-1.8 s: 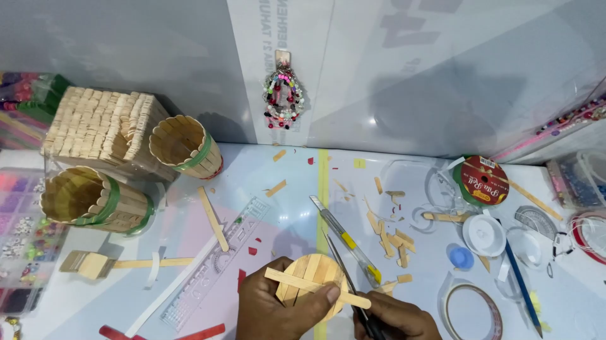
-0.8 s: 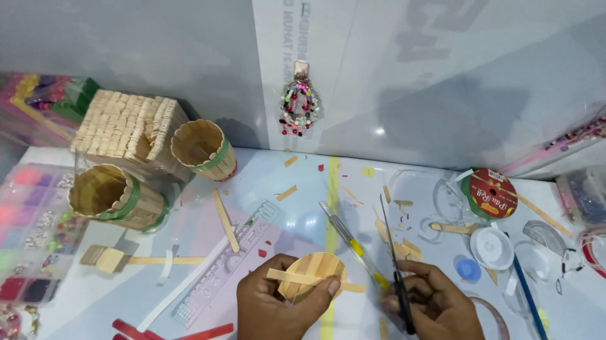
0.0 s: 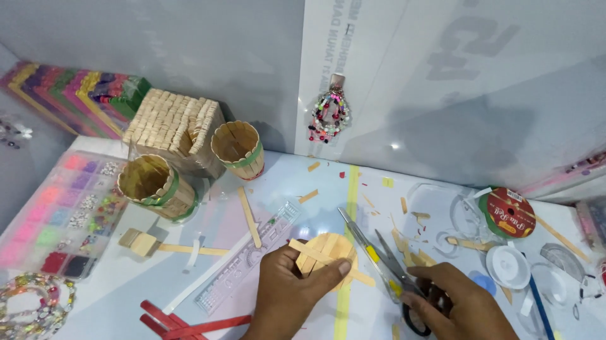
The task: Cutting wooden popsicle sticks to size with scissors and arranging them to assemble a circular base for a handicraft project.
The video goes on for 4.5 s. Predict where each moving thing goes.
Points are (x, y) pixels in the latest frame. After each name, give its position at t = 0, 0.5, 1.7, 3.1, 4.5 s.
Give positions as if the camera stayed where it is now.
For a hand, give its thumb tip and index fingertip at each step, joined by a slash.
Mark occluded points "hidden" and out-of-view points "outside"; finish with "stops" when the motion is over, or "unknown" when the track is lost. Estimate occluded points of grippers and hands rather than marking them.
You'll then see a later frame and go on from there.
round popsicle-stick base with cross stick: (327, 260) (352, 284) (327, 262) (329, 262) (338, 272)
black-handled scissors: (405, 280) (403, 264) (403, 264) (399, 289) (381, 288)
left hand: (349, 263)/(340, 267) (368, 297)/(359, 299) (342, 262)/(346, 259) (347, 270)/(350, 276) (358, 278)/(359, 288)
right hand: (405, 297)/(408, 273) (370, 283)/(366, 284) (335, 301)/(336, 292) (413, 330)/(402, 292) (378, 331)/(382, 321)

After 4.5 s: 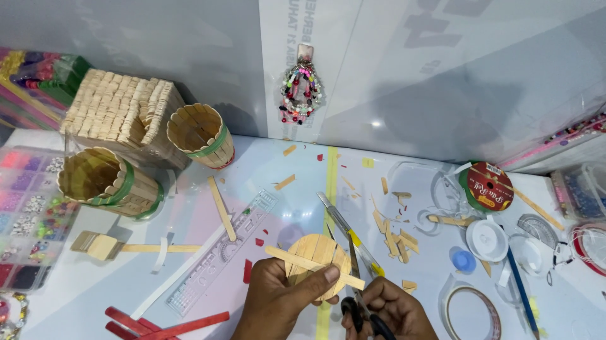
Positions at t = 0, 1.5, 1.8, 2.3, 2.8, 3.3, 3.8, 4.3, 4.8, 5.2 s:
round popsicle-stick base with cross stick: (317, 265) (309, 267) (306, 266) (304, 264) (301, 262) (301, 259) (303, 260) (302, 261) (307, 265) (308, 265)
black-handled scissors: (358, 291) (351, 288) (346, 288) (344, 287) (346, 286) (349, 282) stops
left hand: (338, 271)/(339, 280) (335, 259)/(334, 263) (334, 253)/(331, 259) (336, 247)/(327, 256) (329, 258)/(311, 271) (330, 257)/(307, 272) (330, 257)/(311, 276) (330, 259)/(302, 279) (333, 264)/(329, 277) (334, 263)/(324, 275)
right hand: (362, 320)/(365, 309) (350, 328)/(354, 306) (347, 327)/(347, 301) (349, 329)/(344, 297) (353, 331)/(343, 298) (352, 335)/(343, 298) (352, 336)/(346, 299) (349, 337)/(342, 301) (351, 330)/(342, 297) (349, 331)/(341, 297)

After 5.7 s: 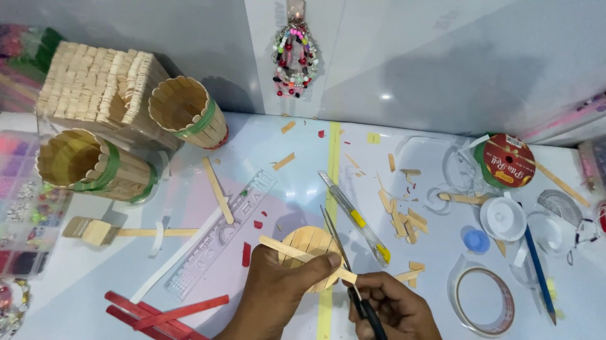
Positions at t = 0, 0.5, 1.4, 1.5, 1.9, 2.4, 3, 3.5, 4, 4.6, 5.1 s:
round popsicle-stick base with cross stick: (310, 256) (311, 258) (317, 269) (317, 269) (317, 270) (322, 274) (322, 276) (323, 278) (321, 277) (311, 258) (295, 242)
black-handled scissors: (351, 280) (352, 282) (343, 285) (344, 285) (345, 287) (346, 287) (350, 289) (355, 289) (353, 288) (386, 252) (399, 254)
left hand: (338, 256)/(332, 258) (339, 258)/(331, 266) (343, 263)/(339, 273) (344, 264)/(337, 272) (342, 266)/(325, 286) (346, 272)/(342, 283) (346, 273)/(315, 294) (347, 277)/(307, 296) (346, 277)/(312, 296) (336, 249)/(323, 272) (317, 230)/(306, 246)
right hand: (354, 320)/(350, 283) (358, 319)/(357, 283) (351, 316)/(355, 287) (354, 318)/(354, 287) (361, 312)/(355, 289) (365, 311)/(358, 291) (367, 317)/(362, 288) (368, 318)/(364, 290) (358, 321)/(359, 296) (380, 285)/(390, 248) (402, 279)/(410, 239)

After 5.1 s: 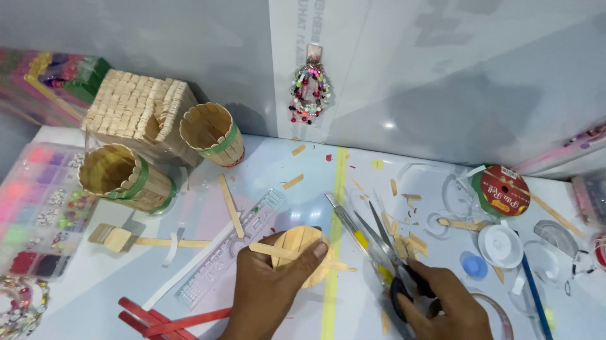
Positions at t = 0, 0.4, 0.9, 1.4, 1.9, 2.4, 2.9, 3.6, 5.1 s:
round popsicle-stick base with cross stick: (302, 255) (300, 247) (297, 279) (291, 281) (298, 282) (318, 300) (323, 290) (330, 293) (327, 298)
black-handled scissors: (396, 262) (426, 262) stops
yellow and clear utility knife: (360, 238) (360, 238) (358, 237) (374, 239) (384, 255) (386, 257) (373, 277) (372, 269) (366, 272)
left hand: (322, 244)/(312, 259) (319, 248)/(307, 215) (319, 290)/(282, 233) (312, 295)/(278, 238) (325, 309)/(280, 236) (288, 267)/(301, 243) (293, 268)/(300, 241) (319, 286)/(320, 279) (331, 283)/(315, 310)
right hand: (401, 299)/(409, 260) (428, 296)/(436, 266) (357, 254)/(366, 241) (373, 252)/(378, 246) (387, 271)/(397, 267) (381, 272)/(371, 259) (350, 298)/(353, 298) (347, 283)/(350, 289) (343, 286)/(348, 297)

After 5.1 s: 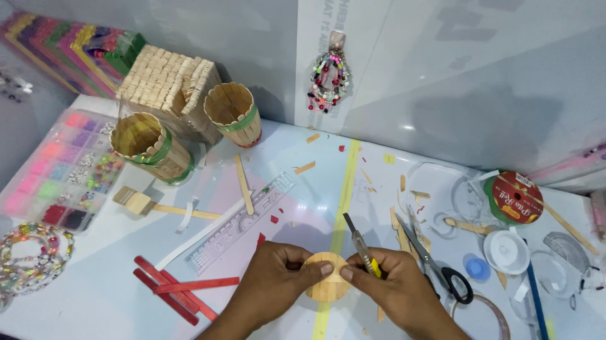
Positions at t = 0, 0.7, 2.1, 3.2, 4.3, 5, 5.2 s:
round popsicle-stick base with cross stick: (327, 277) (325, 260) (319, 257) (316, 248) stops
yellow and clear utility knife: (366, 257) (371, 257) (340, 262) (354, 253) (373, 267) (354, 273) (353, 271)
left hand: (332, 263)/(314, 285) (317, 272)/(319, 257) (312, 269)/(313, 264) (313, 276)/(327, 253) stops
right hand: (343, 268)/(347, 279) (357, 263)/(356, 260) (329, 269)/(325, 243) (342, 262)/(339, 259) (382, 287)/(371, 250) (366, 291)/(359, 262) (365, 289)/(359, 261)

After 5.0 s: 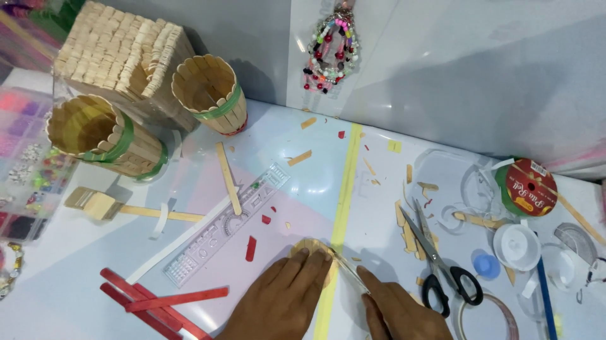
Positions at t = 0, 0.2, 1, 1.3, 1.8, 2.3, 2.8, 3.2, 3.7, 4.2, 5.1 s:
left hand: (311, 286)/(325, 256) (310, 284)/(324, 257) (314, 282)/(326, 255) (313, 283)/(326, 255) (312, 284)/(326, 255) (313, 281)/(326, 254) (310, 282)/(326, 253) (309, 285)/(328, 255) (315, 289)/(327, 263) (318, 299)/(331, 265) (317, 301)/(328, 269)

